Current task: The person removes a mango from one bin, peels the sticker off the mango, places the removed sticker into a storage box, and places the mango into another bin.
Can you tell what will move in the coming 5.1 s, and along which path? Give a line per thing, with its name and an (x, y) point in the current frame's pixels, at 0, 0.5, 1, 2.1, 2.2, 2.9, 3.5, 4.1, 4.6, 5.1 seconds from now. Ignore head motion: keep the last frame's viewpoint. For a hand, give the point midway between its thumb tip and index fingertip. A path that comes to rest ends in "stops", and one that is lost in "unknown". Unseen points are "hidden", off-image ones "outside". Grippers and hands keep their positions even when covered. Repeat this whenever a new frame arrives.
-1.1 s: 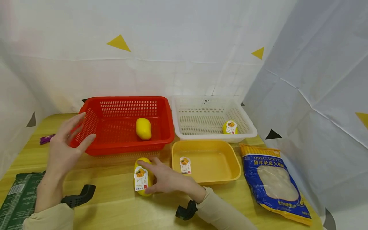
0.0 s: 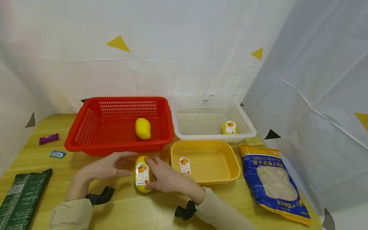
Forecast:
white fruit sticker with mango picture: (142, 174) (143, 173) (144, 173) (145, 172) (145, 172) (145, 173) (145, 172) (144, 169) (147, 172) (151, 170)
left hand: (140, 164) (145, 164) (146, 164) stops
right hand: (148, 172) (150, 172) (151, 170) (151, 164) (151, 164) (151, 164) (151, 163) (150, 163) (153, 166) (158, 166)

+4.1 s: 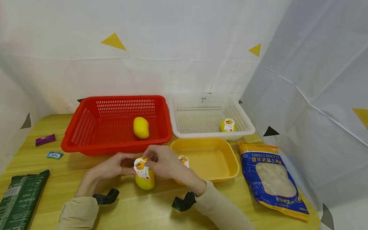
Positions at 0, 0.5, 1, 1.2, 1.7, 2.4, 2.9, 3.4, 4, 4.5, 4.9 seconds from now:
white fruit sticker with mango picture: (142, 169) (145, 172) (149, 170) (151, 168) (160, 164) (169, 160) (176, 157) (184, 157) (193, 159) (196, 162) (198, 163)
right hand: (148, 162) (151, 165) (156, 165) (158, 164) (166, 160) (176, 156) (182, 154) (191, 154) (197, 155) (203, 157) (206, 159)

